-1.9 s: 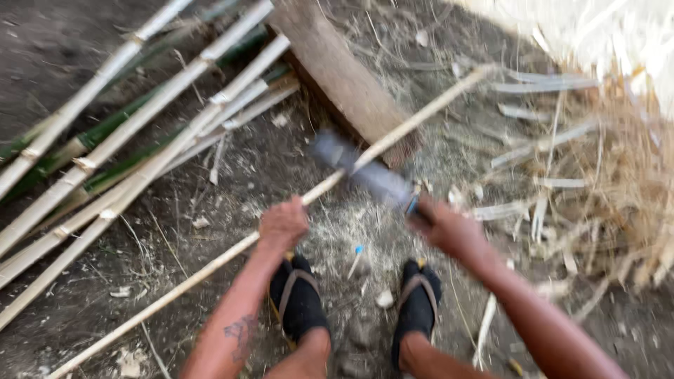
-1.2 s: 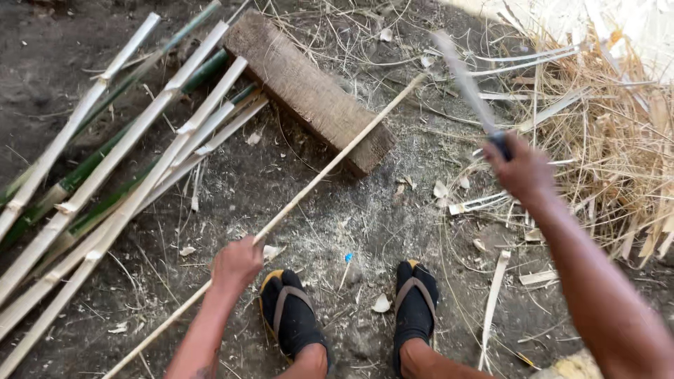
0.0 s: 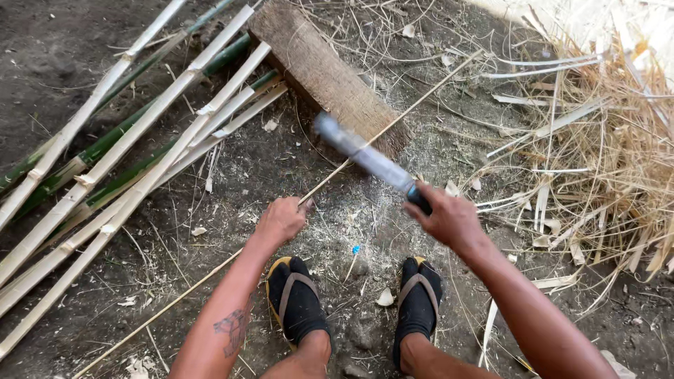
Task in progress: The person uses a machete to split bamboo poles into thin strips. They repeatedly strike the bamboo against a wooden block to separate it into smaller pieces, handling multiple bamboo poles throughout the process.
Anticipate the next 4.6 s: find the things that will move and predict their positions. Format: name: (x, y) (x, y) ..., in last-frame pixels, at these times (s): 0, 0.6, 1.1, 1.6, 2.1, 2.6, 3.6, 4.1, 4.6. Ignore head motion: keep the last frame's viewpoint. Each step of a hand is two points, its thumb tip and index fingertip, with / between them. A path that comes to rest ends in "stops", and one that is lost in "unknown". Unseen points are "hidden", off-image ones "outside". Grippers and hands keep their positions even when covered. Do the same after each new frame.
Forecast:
machete: (377, 164) (396, 146) (457, 125) (366, 181) (381, 158) (425, 121) (353, 179) (328, 208) (428, 121)
thin pale bamboo strip: (276, 221) (261, 234) (259, 227) (292, 210) (291, 214) (261, 228) (284, 214) (277, 216) (277, 218)
left hand: (307, 206)/(299, 217) (278, 225)/(270, 238) (280, 220)/(272, 229) (313, 197)/(302, 215) (316, 199)/(304, 213) (282, 220)/(269, 233) (304, 197)/(296, 213) (293, 206)/(284, 216) (340, 185)/(324, 183)
right hand: (403, 213)/(410, 193) (431, 191)/(435, 186) (468, 176)/(482, 173) (398, 224)/(404, 215) (402, 214)/(415, 196) (439, 178)/(450, 172) (384, 221)/(391, 203) (382, 236)/(385, 219) (439, 174)/(453, 164)

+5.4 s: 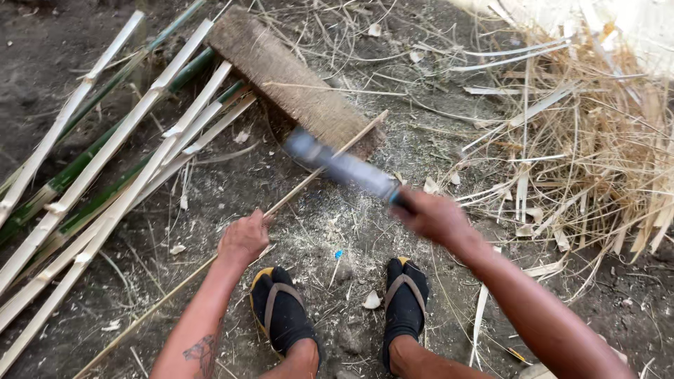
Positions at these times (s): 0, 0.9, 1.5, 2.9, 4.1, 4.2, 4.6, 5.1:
machete: (355, 172) (393, 164) (393, 164) (393, 164) (431, 154) (438, 147) (384, 165) (386, 147)
thin pale bamboo strip: (221, 255) (142, 337) outside (185, 271) stops
split bamboo slat with green back: (121, 202) (121, 202) (121, 202) (201, 181) (364, 119) (362, 122) (365, 140) (360, 145)
left hand: (262, 227)/(260, 226) (262, 241)/(259, 244) (145, 313)/(143, 314) (226, 202)/(177, 173) (271, 210)/(253, 199) (272, 208)/(262, 212) (300, 216)/(286, 213) (284, 229)/(274, 229)
right hand: (393, 212)/(400, 206) (336, 187)/(328, 175) (192, 258)/(193, 248) (373, 68)/(368, 71) (424, 185)/(428, 184) (424, 192)/(440, 184) (434, 208)/(435, 187) (420, 194)/(427, 189)

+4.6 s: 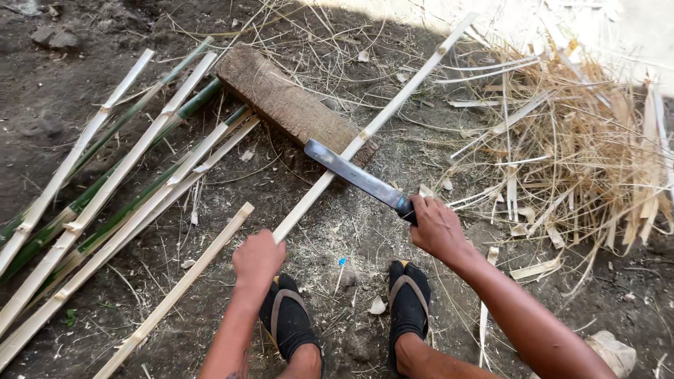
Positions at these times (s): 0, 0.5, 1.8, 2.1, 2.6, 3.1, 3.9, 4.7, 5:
machete: (364, 182) (364, 164) (360, 143) (304, 220) (332, 170) (345, 156) (364, 126) (312, 216) (402, 112)
split bamboo slat with green back: (342, 160) (339, 165) (321, 165) (327, 157) (325, 167) (293, 183) (281, 196) (286, 203) (284, 204)
left hand: (285, 241)/(271, 240) (269, 256)/(260, 257) (240, 260)/(232, 262) (245, 254)/(242, 252) (283, 214)/(273, 208) (270, 227)/(256, 227) (230, 261)/(220, 256) (244, 238)/(243, 241) (227, 259)/(216, 254)
right hand: (419, 220)/(417, 199) (402, 207)/(408, 202) (402, 181)/(404, 171) (382, 221)/(374, 217) (389, 207)/(381, 196) (387, 207)/(384, 191) (405, 176)/(408, 161) (390, 212)/(377, 200) (437, 156)/(440, 143)

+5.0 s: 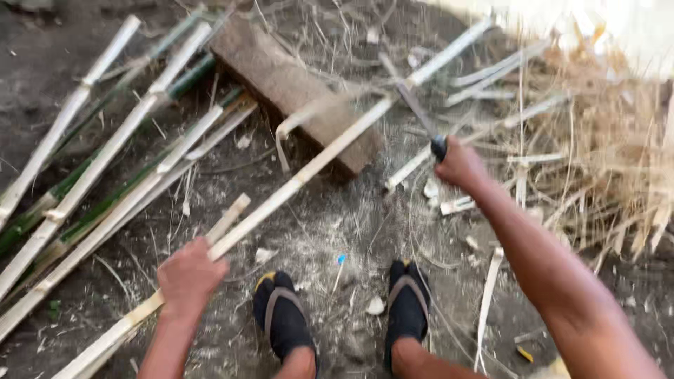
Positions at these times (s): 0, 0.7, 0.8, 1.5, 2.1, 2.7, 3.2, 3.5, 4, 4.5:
machete: (415, 107) (324, 194) (335, 175) (311, 201) (343, 147) (340, 179) (307, 223) (365, 147) (392, 119) (398, 116)
thin pale bamboo strip: (153, 297) (153, 297) (153, 297) (153, 297) (153, 297) (153, 297) (153, 297) (153, 297) (153, 297) (58, 296)
split bamboo slat with green back: (284, 195) (283, 206) (284, 200) (287, 204) (264, 198) (289, 197) (284, 216) (264, 222) (259, 229) (264, 207)
left hand: (221, 250)/(209, 243) (253, 239)/(249, 239) (237, 245)/(232, 251) (268, 224)/(262, 231) (223, 246)/(214, 248) (293, 205)/(281, 218) (258, 240)/(247, 248) (227, 255)/(221, 253) (225, 267)/(212, 265) (220, 175)/(215, 179)
right hand: (447, 157)/(451, 144) (386, 229)/(378, 209) (400, 205)/(393, 193) (384, 216)/(368, 199) (407, 188)/(398, 176) (397, 209)/(394, 198) (388, 226)/(380, 222) (410, 197)/(409, 179) (429, 163)/(436, 151) (423, 178)/(432, 166)

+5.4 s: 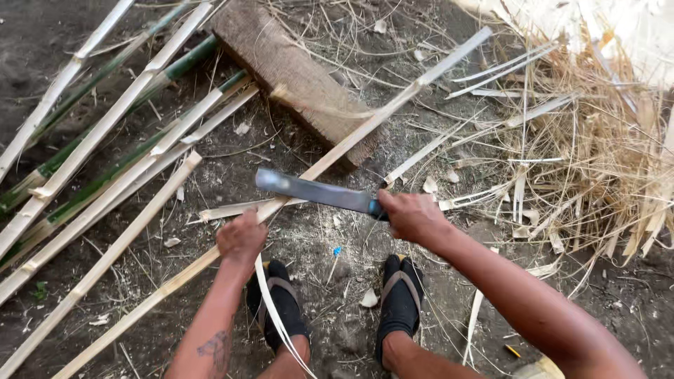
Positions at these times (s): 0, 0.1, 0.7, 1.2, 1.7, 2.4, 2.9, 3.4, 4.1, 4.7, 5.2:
machete: (329, 195) (402, 109) (400, 132) (410, 111) (395, 125) (476, 97) (416, 165) (373, 185) (452, 175) (410, 179) (389, 181)
split bamboo slat with green back: (276, 202) (270, 197) (273, 214) (262, 217) (253, 228) (225, 211) (209, 203) (209, 203) (209, 203) (194, 199) (243, 182)
bunch of bamboo shavings: (247, 208) (247, 208) (247, 208) (247, 208) (247, 208) (247, 208) (247, 208) (272, 207) (380, 105) (481, 69) (481, 69)
left hand: (252, 219)/(250, 219) (244, 222)/(241, 223) (264, 224)/(259, 224) (248, 236)/(241, 230) (244, 235)/(240, 232) (207, 227)/(198, 236) (339, 183)/(345, 160) (270, 223)/(270, 198) (398, 103)/(380, 103) (180, 220)/(168, 210) (287, 195)/(265, 162)
right hand: (402, 207)/(396, 202) (427, 179)/(427, 170) (431, 179)/(440, 175) (435, 173)/(442, 160) (441, 181)/(440, 170) (472, 154)/(481, 142) (392, 221)/(403, 218) (375, 249)/(387, 242) (410, 232)/(421, 231) (390, 243)/(400, 236) (380, 243)/(388, 236)

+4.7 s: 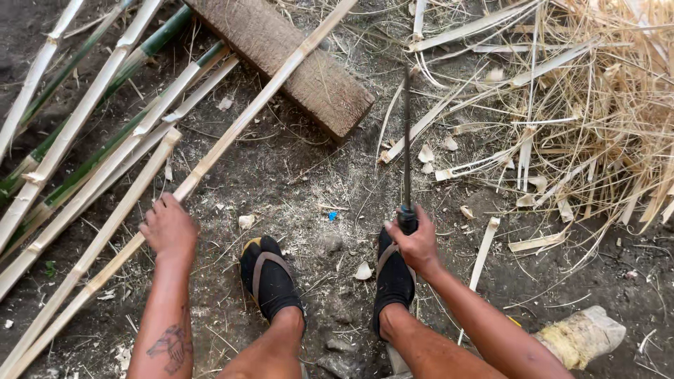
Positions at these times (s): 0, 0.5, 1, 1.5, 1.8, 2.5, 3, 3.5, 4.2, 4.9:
machete: (406, 158) (385, 161) (387, 163) (390, 166) (371, 157) (363, 138) (316, 175) (322, 179) (319, 151) (415, 67)
split bamboo slat with green back: (187, 187) (221, 168) (239, 152) (266, 149) (297, 146) (317, 129) (316, 131) (320, 132) (310, 130) (314, 138)
left hand: (178, 208)/(167, 199) (278, 180)/(252, 147) (241, 155)/(237, 146) (228, 195)/(218, 184) (280, 161)/(278, 175) (273, 200)/(266, 210) (276, 205)/(271, 214) (275, 203)/(272, 212) (261, 205)/(249, 218) (222, 230)/(215, 241)
right hand: (387, 225)/(397, 217) (378, 226)/(386, 218) (377, 223)/(386, 216) (379, 228)/(389, 223) (381, 223)/(396, 208) (389, 188)/(403, 190) (355, 216)/(378, 207) (361, 207)/(382, 203) (351, 210)/(372, 202) (436, 115)/(457, 118)

